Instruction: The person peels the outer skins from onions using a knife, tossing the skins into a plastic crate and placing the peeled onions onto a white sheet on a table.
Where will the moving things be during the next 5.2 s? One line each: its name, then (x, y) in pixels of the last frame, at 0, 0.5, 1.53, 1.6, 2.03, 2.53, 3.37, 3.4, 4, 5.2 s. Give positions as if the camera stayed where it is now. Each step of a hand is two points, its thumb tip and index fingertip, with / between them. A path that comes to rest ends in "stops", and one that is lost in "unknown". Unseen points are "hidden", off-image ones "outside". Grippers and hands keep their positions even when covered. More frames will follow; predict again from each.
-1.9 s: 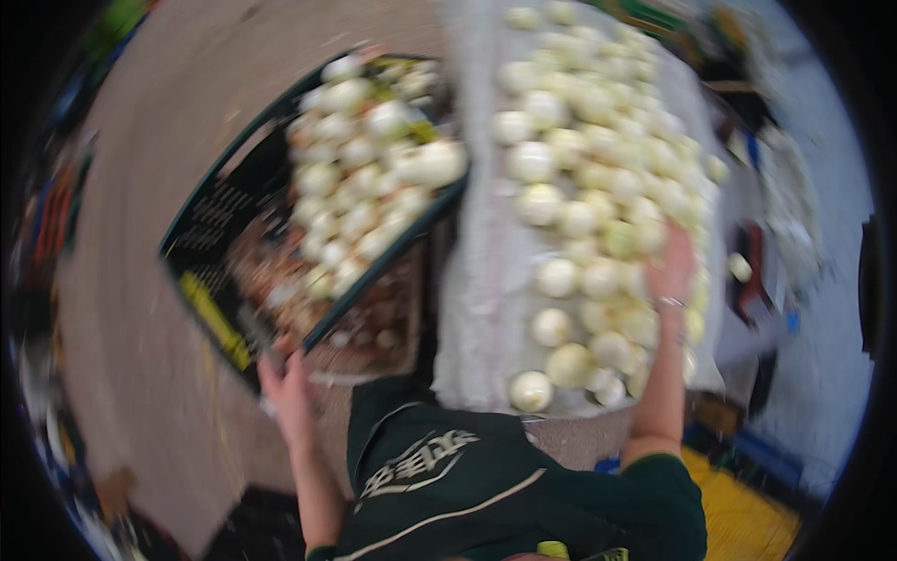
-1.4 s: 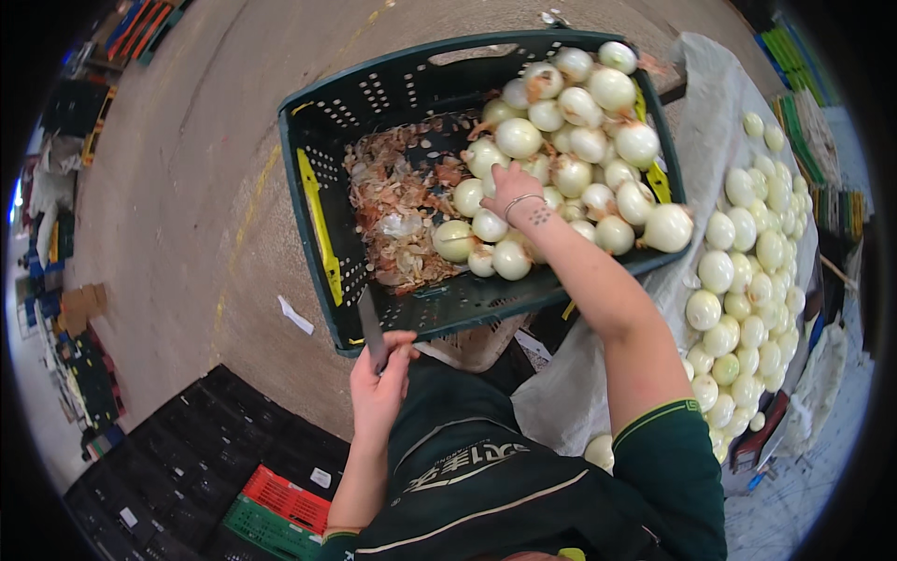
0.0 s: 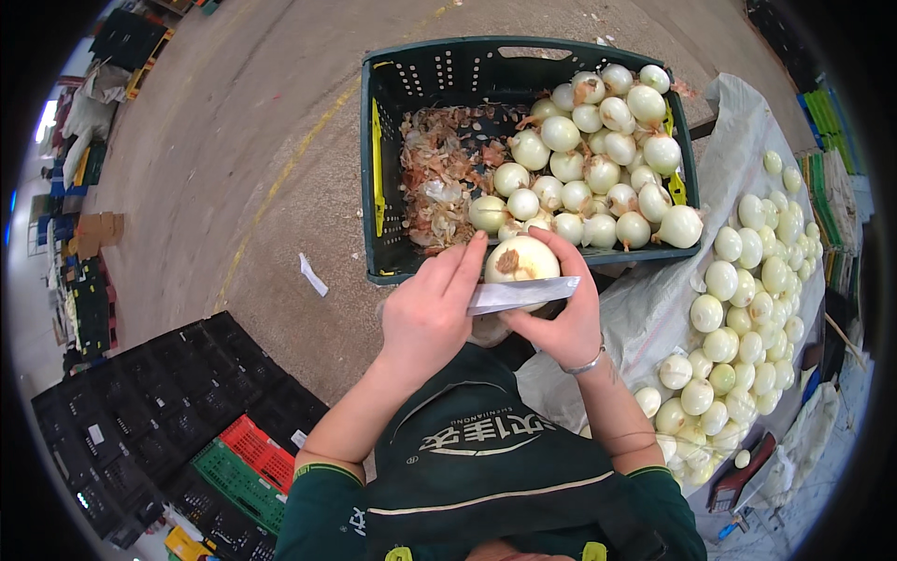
steel knife: (502, 296) (450, 266) (446, 398) (463, 411) (472, 452) (473, 455) (472, 413) (474, 412) (473, 429) (506, 392)
white onion: (521, 272) (515, 281) (486, 427) (488, 445) (485, 483) (488, 486) (493, 456) (495, 452) (495, 445) (528, 413)
left hand: (462, 288)/(479, 240) (458, 277)/(465, 250) (466, 427)/(477, 398) (469, 448)/(480, 420) (468, 493)/(472, 463) (468, 497)/(466, 468) (478, 459)/(480, 433) (477, 457)/(482, 430) (482, 468)/(478, 431) (512, 437)/(514, 399)
right hand: (507, 308)/(537, 234) (503, 316)/(522, 234) (491, 462)/(487, 339) (495, 479)/(483, 358) (502, 508)/(464, 411) (503, 509)/(465, 413) (503, 475)/(484, 387) (503, 470)/(487, 385) (497, 473)/(484, 415) (558, 403)/(504, 378)

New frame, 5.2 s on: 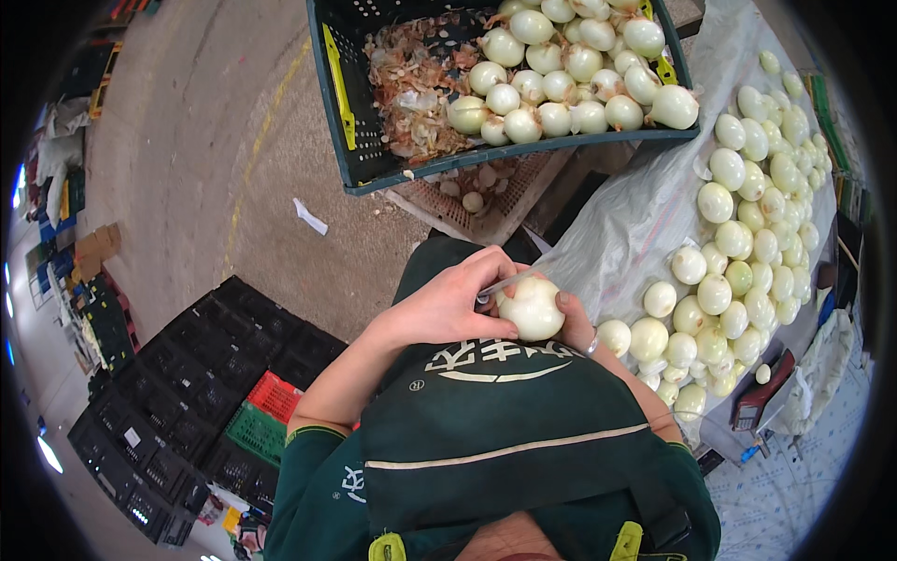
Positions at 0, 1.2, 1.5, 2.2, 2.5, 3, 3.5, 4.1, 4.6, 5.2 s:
steel knife: (502, 285) (473, 286) (484, 302) (455, 260) (504, 279) (476, 244) (496, 284) (502, 365) (490, 276) (495, 353)
white onion: (530, 307) (498, 326) (500, 335) (531, 309) (529, 301) (530, 251) (508, 323) (536, 298) (516, 301) (515, 361)
left hand: (515, 335)/(512, 292) (491, 342)/(481, 307) (495, 355)/(478, 319) (497, 305)/(495, 274) (514, 333)/(499, 308) (501, 263)/(496, 211) (499, 343)/(491, 295) (497, 371)/(481, 362) (517, 322)/(518, 270) (507, 386)/(494, 357)
right hand: (561, 294)/(502, 273) (507, 362)/(490, 293) (505, 371)/(493, 305) (560, 327)/(515, 272) (554, 297)/(517, 272) (542, 286)/(535, 227) (510, 366)/(493, 269) (522, 327)/(527, 269) (520, 340)/(524, 262) (517, 382)/(506, 325)

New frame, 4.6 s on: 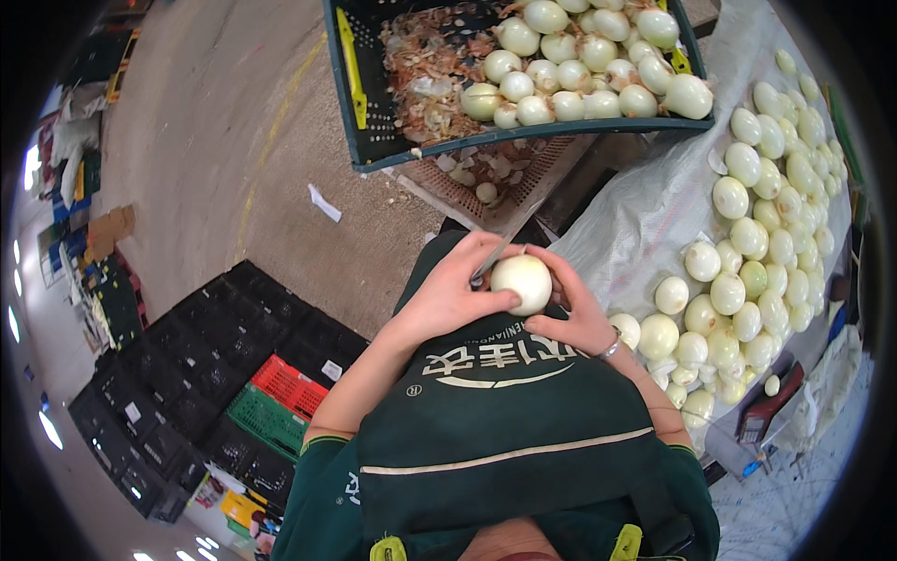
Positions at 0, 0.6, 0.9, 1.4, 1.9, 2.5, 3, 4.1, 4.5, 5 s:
steel knife: (493, 257) (495, 337) (474, 344) (528, 245) (448, 159) (460, 214) (415, 195) (418, 91) (414, 133) (464, 150)
white onion: (520, 285) (516, 348) (546, 290) (553, 284) (611, 267) hidden hidden hidden hidden hidden
white onion: (516, 87) (516, 87) (516, 87) (516, 87) (516, 87) (516, 87) (520, 100) (476, 99) (475, 109) (476, 115)
left hand: (519, 306)/(523, 253) (506, 374)/(494, 342) (488, 367)/(478, 346) (540, 301)/(529, 267) (450, 188)/(449, 146) (489, 228)/(506, 225) (441, 205)/(457, 202) (459, 107)/(454, 86) (404, 123)/(402, 95) (413, 134)/(421, 91)
right hand: (522, 326)/(530, 246) (517, 370)/(508, 310) (581, 277)/(528, 263) (588, 261)/(534, 260) (612, 270)/(625, 242) (776, 286)/(798, 291) (526, 111)/(518, 90) (464, 135)/(493, 72) (462, 135)/(487, 83) (465, 152)/(481, 84)

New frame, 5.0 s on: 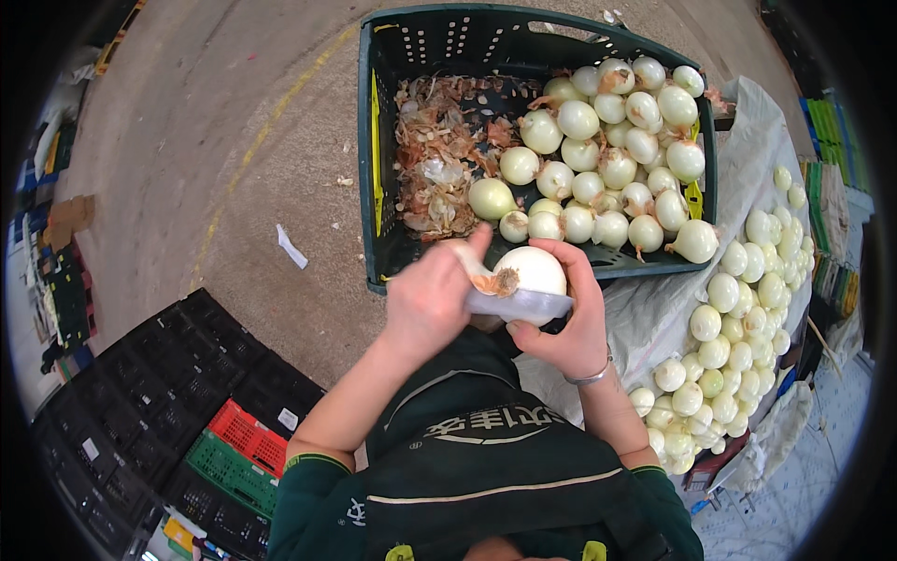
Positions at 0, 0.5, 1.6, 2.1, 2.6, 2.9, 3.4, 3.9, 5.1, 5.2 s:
steel knife: (502, 303) (485, 239) (401, 254) (383, 257) (539, 274) (421, 254) (475, 247) (443, 310) (593, 324) (590, 315)
white onion: (530, 285) (530, 335) hidden hidden hidden hidden hidden hidden hidden hidden
large pale yellow onion: (677, 107) (677, 107) (677, 107) (677, 107) (562, 251) (566, 295) (546, 260) (586, 302) (605, 405) (600, 400)
left hand: (445, 267)/(467, 226) (505, 271)/(505, 267) (426, 272)/(434, 271) (411, 269)/(420, 265) (494, 270)/(533, 212) (439, 241)/(447, 200) (497, 284)/(505, 236) (454, 307)/(462, 272) (605, 372)/(605, 360) (599, 361)/(598, 351)
right hand: (512, 321)/(538, 244) (544, 369)/(543, 300) (585, 156)/(588, 128) (667, 116)/(685, 90) (536, 291)/(585, 214) (543, 323)/(586, 249) (553, 285)/(548, 225) (543, 334)/(608, 278) (624, 337)/(567, 375) (619, 335)/(562, 363)

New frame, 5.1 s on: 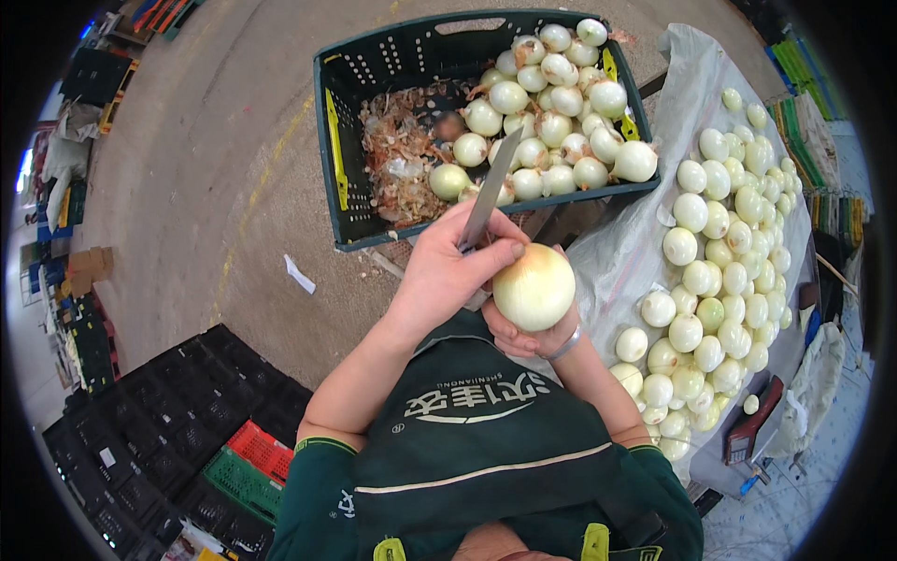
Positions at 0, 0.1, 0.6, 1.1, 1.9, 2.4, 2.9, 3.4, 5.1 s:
steel knife: (485, 201) (479, 193) (375, 289) (478, 318) (451, 256) (473, 282) (499, 393) (449, 222) (481, 349)
large pale yellow onion: (533, 286) (526, 282) (539, 257) (492, 262) (485, 253) (475, 255) (480, 252) (474, 225) (507, 207)
left hand: (515, 245)/(515, 238) (505, 236)/(502, 228) (406, 313)/(415, 285) (490, 288)/(476, 270) (474, 274)/(461, 257) (456, 278)/(450, 260) (472, 390)/(476, 373) (467, 259)/(454, 202) (478, 364)/(478, 350)
right hand: (559, 242)/(494, 271) (555, 242)/(488, 263) (594, 257)/(532, 207) (520, 296)/(512, 217) (507, 288)/(500, 214) (496, 282)/(484, 222) (519, 241)/(481, 223) (498, 260)/(502, 190) (549, 198)/(507, 188)

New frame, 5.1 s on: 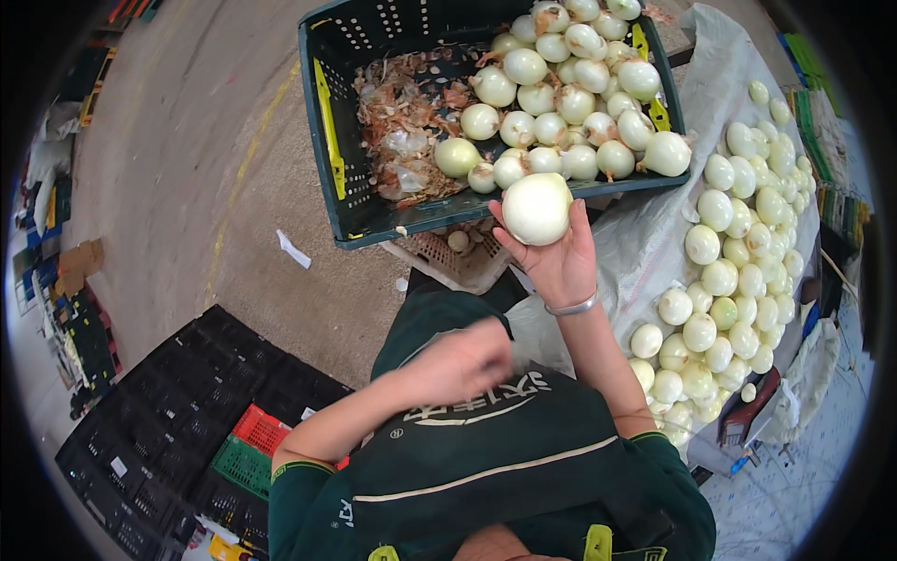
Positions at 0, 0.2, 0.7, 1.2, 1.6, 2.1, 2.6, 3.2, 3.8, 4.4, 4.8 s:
steel knife: (502, 360) (460, 239) (503, 297) (478, 224) (484, 304) (431, 223) (539, 313) (410, 282) (545, 309) (527, 304) (532, 298)
large pale yellow onion: (538, 209) (531, 219) (524, 260) (523, 264) (507, 269) (528, 237) (529, 224) (536, 208) (533, 230) (540, 251) (529, 253)
left hand: (499, 376)/(499, 362) (489, 265)/(475, 201) (482, 285)/(498, 258) (494, 269)/(485, 252) (475, 308)/(472, 294) (456, 249)/(462, 228) (516, 293)/(509, 279) (443, 322)/(434, 304) (519, 277)/(544, 244) (503, 297)/(519, 277) (494, 292)/(509, 275)
right hand: (582, 197)/(532, 180) (571, 224)/(536, 186) (507, 310)/(528, 213) (510, 315)/(520, 221) (512, 300)/(511, 223) (559, 248)/(529, 192) (508, 275)/(546, 193) (579, 195)/(520, 182) (566, 228)/(540, 204) (556, 245)/(536, 217) (546, 240)/(527, 223)

